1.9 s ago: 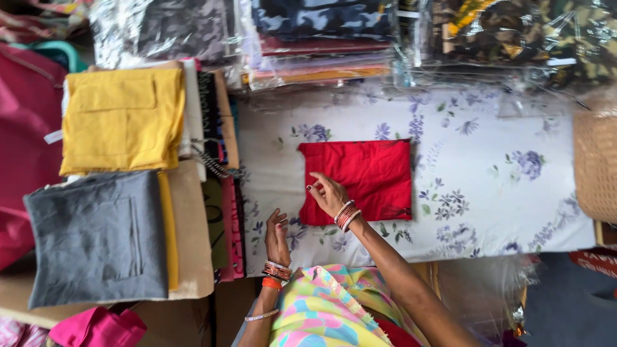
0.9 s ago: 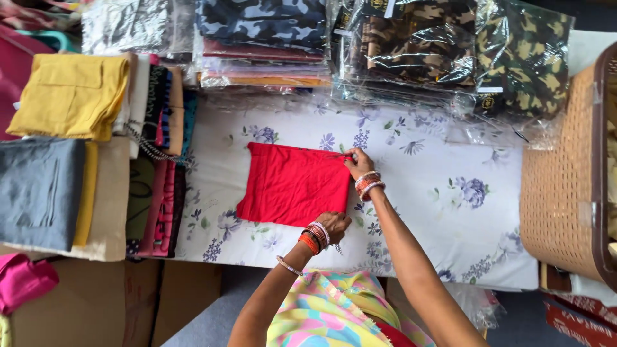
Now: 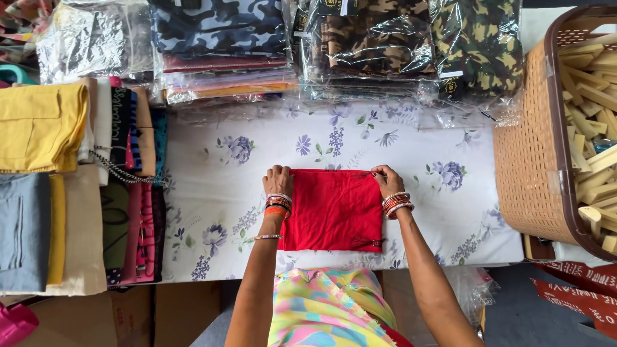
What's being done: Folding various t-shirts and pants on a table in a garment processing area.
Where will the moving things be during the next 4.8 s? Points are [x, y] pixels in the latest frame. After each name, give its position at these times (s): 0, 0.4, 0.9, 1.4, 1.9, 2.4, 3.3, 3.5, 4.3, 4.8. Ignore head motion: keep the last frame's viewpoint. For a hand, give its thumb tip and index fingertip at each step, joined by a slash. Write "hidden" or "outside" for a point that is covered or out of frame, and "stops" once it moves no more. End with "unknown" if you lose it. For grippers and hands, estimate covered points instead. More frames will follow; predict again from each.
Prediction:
left hand: [292, 176]/[288, 170] [282, 177]/[278, 175] [289, 201]/[279, 192] [277, 249]/[272, 246] [330, 223]/[320, 200] [329, 206]/[316, 185] [291, 188]/[282, 170] [324, 212]/[315, 190] [293, 262]/[290, 240] [299, 265]/[296, 239]
right hand: [376, 174]/[374, 170] [373, 176]/[373, 173] [366, 188]/[374, 172] [354, 251]/[361, 222] [327, 227]/[330, 205] [332, 210]/[332, 186] [358, 185]/[372, 163] [331, 207]/[347, 186] [361, 239]/[377, 218] [366, 237]/[362, 228]

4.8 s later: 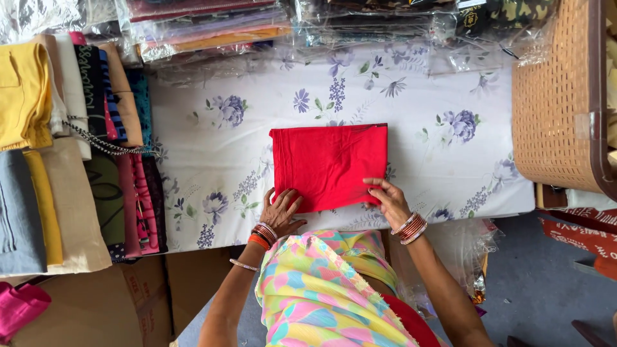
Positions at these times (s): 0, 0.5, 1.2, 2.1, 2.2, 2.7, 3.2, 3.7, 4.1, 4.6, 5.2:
red printed t-shirt: [330, 168] [327, 171] [330, 162] [326, 165] [326, 165] [323, 158] stops
left hand: [305, 222]/[300, 197] [269, 201]/[268, 191] [273, 132]/[268, 134] [301, 145]/[287, 126] [302, 142]/[288, 123] [311, 187]/[304, 163] [336, 162]/[325, 138] [305, 139]/[289, 118] [303, 141]/[285, 118] [330, 168]/[324, 143] [307, 154]/[287, 127]
right hand: [372, 191]/[367, 183] [378, 175]/[376, 161] [380, 117]/[385, 111] [357, 129]/[369, 104] [357, 128]/[368, 103] [358, 179]/[365, 153] [341, 155]/[351, 131] [360, 128]/[372, 105] [373, 132]/[375, 108] [331, 159]/[335, 132] [349, 129]/[366, 104]

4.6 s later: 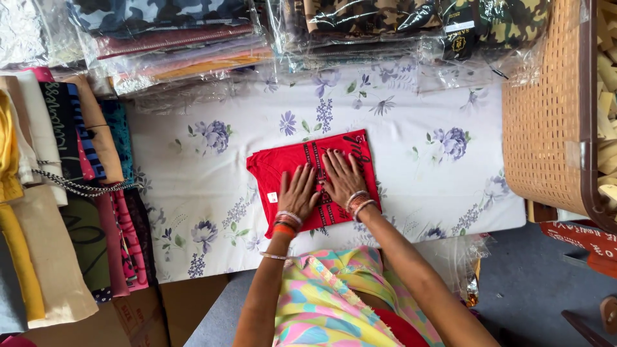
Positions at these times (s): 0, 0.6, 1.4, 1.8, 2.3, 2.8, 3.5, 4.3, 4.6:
red printed t-shirt: [316, 182] [317, 183] [313, 184] [302, 186] [263, 265] outside outside outside outside
left hand: [322, 192]/[315, 166] [298, 178]/[275, 151] [315, 232]/[322, 223] [332, 233]/[338, 228] [255, 190]/[276, 176] [74, 235]/[106, 204] outside outside [163, 298]/[166, 281]
right hand: [323, 182]/[325, 154] [340, 150]/[356, 124] [361, 180]/[379, 167] [347, 168]/[351, 156] [332, 209]/[328, 174] [252, 245]/[242, 199] [25, 291]/[9, 254] [100, 236]/[97, 224] [178, 203]/[179, 198]

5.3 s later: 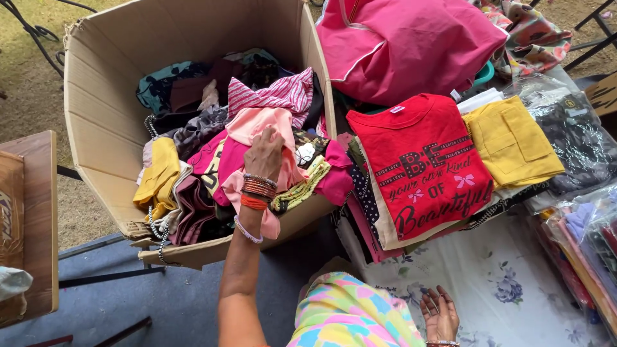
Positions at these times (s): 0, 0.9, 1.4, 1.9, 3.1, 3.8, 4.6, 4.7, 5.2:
light pink t-shirt: [260, 159] [455, 267] outside outside outside outside outside outside outside
left hand: [276, 145]/[278, 140] [550, 331]/[542, 338] outside outside outside [427, 299]/[419, 286] [437, 310]/[442, 291] [424, 306]/[430, 284] [386, 309]/[389, 285]
right hand: [441, 296]/[438, 288] [474, 322]/[469, 307] outside outside outside outside outside outside outside

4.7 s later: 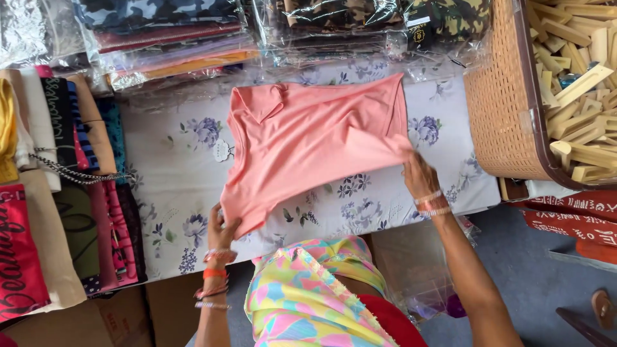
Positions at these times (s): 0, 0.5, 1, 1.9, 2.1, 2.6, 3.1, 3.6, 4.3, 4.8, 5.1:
light pink t-shirt: [313, 143] [310, 169] [313, 174] [327, 177] [326, 171] [325, 164] [324, 166] [317, 163] [308, 163] [297, 156] [301, 154]
left hand: [239, 219]/[224, 203] [241, 250]/[224, 240] [238, 236]/[224, 231] [257, 115]/[256, 109] [254, 98]/[248, 94] [254, 98]/[239, 84] [231, 114]/[235, 128] [229, 116]/[220, 120] [225, 97]/[219, 103] [236, 197]/[217, 188] [236, 223]/[218, 220]
right hand: [407, 161]/[403, 149] [407, 211]/[404, 206] [413, 214]/[400, 208] [393, 111]/[397, 104] [396, 103]/[400, 96] [387, 96]/[392, 85] [392, 93]/[394, 93] [392, 89]/[395, 87] [338, 194]/[333, 174] [383, 165]/[385, 159] [395, 165]/[397, 162]

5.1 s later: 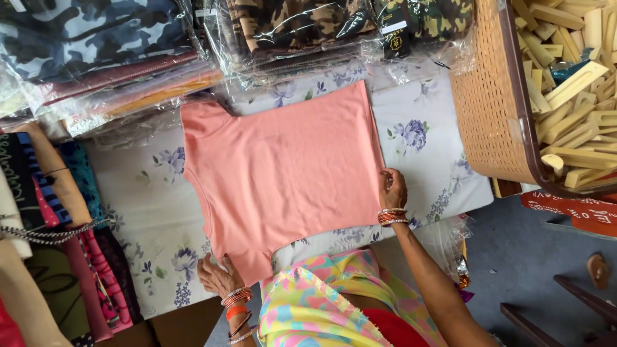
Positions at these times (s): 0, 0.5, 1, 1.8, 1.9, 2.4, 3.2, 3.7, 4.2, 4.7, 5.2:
light pink t-shirt: [281, 175] [291, 177] [285, 177] [287, 177] [288, 176] [282, 177] [291, 180] [294, 180] [294, 180] [289, 186] [285, 182]
left hand: [226, 255]/[206, 255] [239, 260]/[218, 258] [301, 281]/[297, 264] [366, 236]/[367, 233] [342, 223]/[341, 219] [346, 251]/[344, 226] [228, 274]/[219, 279] [208, 245]/[211, 260] [202, 246]/[197, 252] [208, 246]/[199, 248] [286, 230]/[269, 208]
right hand: [381, 174]/[384, 170] [378, 175]/[392, 169] [379, 178]/[382, 165] [382, 179]/[379, 169] [383, 180]/[381, 169] [371, 215]/[374, 206] [397, 230]/[388, 226] [395, 232]/[388, 227] [394, 232]/[388, 228] [385, 242]/[386, 233] [299, 229]/[300, 200]

